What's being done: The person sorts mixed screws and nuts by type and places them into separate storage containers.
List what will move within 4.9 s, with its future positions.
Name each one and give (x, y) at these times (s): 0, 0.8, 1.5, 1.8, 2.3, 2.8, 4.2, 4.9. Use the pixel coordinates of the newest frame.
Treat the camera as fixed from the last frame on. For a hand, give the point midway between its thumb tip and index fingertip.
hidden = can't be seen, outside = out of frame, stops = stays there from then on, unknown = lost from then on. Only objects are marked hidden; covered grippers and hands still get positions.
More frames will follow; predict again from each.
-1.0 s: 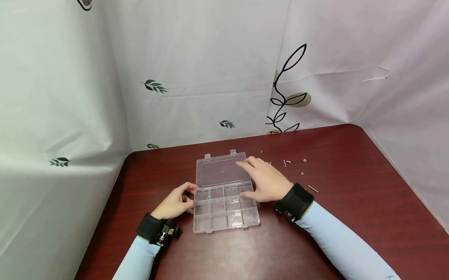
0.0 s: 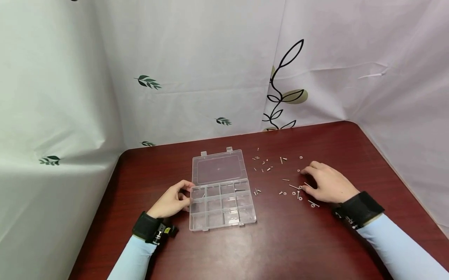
long silver screw: (298, 194) (298, 194) (285, 187) (258, 183) hidden hidden hidden hidden
long silver screw: hidden hidden hidden hidden hidden hidden (296, 184) (250, 192)
right hand: (306, 181) (302, 194) (291, 189) (264, 185) (249, 177) (285, 178) (303, 185) (254, 193)

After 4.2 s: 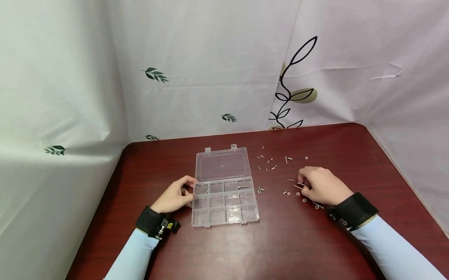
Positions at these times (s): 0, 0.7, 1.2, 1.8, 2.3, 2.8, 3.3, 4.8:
long silver screw: (301, 184) (254, 191) (244, 200) stops
long silver screw: (318, 205) hidden hidden hidden (318, 204) (317, 203) (306, 195) (246, 195)
right hand: (308, 187) (259, 192) (275, 181) (305, 192) (324, 206) (327, 207) (316, 199) (275, 184)

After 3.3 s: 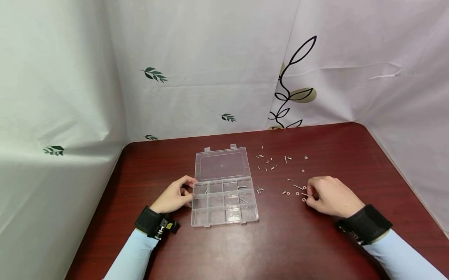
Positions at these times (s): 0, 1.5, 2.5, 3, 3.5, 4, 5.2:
long silver screw: (305, 194) (246, 195) stops
long silver screw: (297, 187) hidden (297, 185) (291, 187) (259, 190) (245, 200) (245, 200)
right hand: (315, 198) (275, 184) (300, 186) (296, 188) (264, 191) (245, 192) (291, 180)

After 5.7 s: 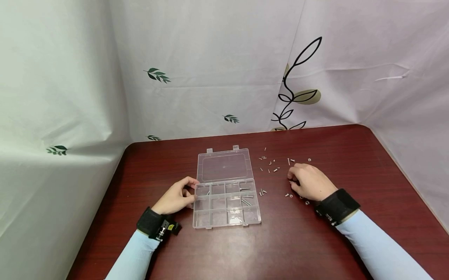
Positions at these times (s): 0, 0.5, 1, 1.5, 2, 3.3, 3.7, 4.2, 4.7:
medium silver screw: (288, 162) (288, 162) (286, 163) (278, 169) (256, 185) (250, 199) stops
thin silver screw: (292, 182) (292, 182) (292, 182) (292, 182) (292, 182) (292, 182) (292, 182) (291, 183) (271, 188)
right hand: (294, 181) (293, 163) (292, 164) (284, 170) (263, 188) (287, 179) (296, 182) (297, 184) (278, 189)

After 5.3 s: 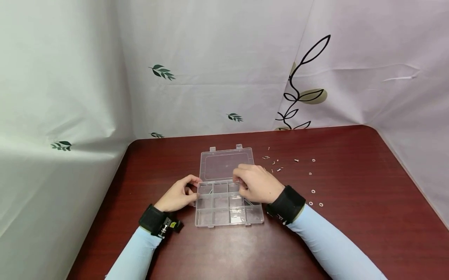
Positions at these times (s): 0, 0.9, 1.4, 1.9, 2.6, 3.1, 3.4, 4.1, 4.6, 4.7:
short silver screw: hidden hidden (267, 191) (266, 191) (246, 186) (241, 188) stops
short silver screw: (290, 196) (290, 196) (290, 196) (290, 196) (290, 196) (290, 196) (290, 196) (290, 196) (290, 196) (277, 197)
right hand: (241, 185) (266, 188) (266, 193) (269, 195) (249, 189) (237, 185) (250, 184) (272, 192) (279, 202) (280, 201)

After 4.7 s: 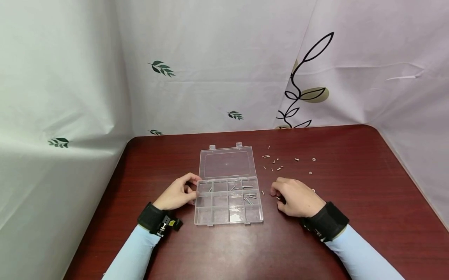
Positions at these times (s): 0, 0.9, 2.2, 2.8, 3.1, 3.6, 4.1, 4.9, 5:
short silver screw: (278, 198) (268, 203) (248, 210) stops
short silver screw: (263, 192) (263, 192) (263, 192) (267, 197) (270, 200) (266, 202) (258, 210) (249, 219) (249, 219)
right hand: (280, 201) (273, 206) (265, 195) (271, 201) (276, 204) (273, 203) (264, 211) (262, 197) (267, 191)

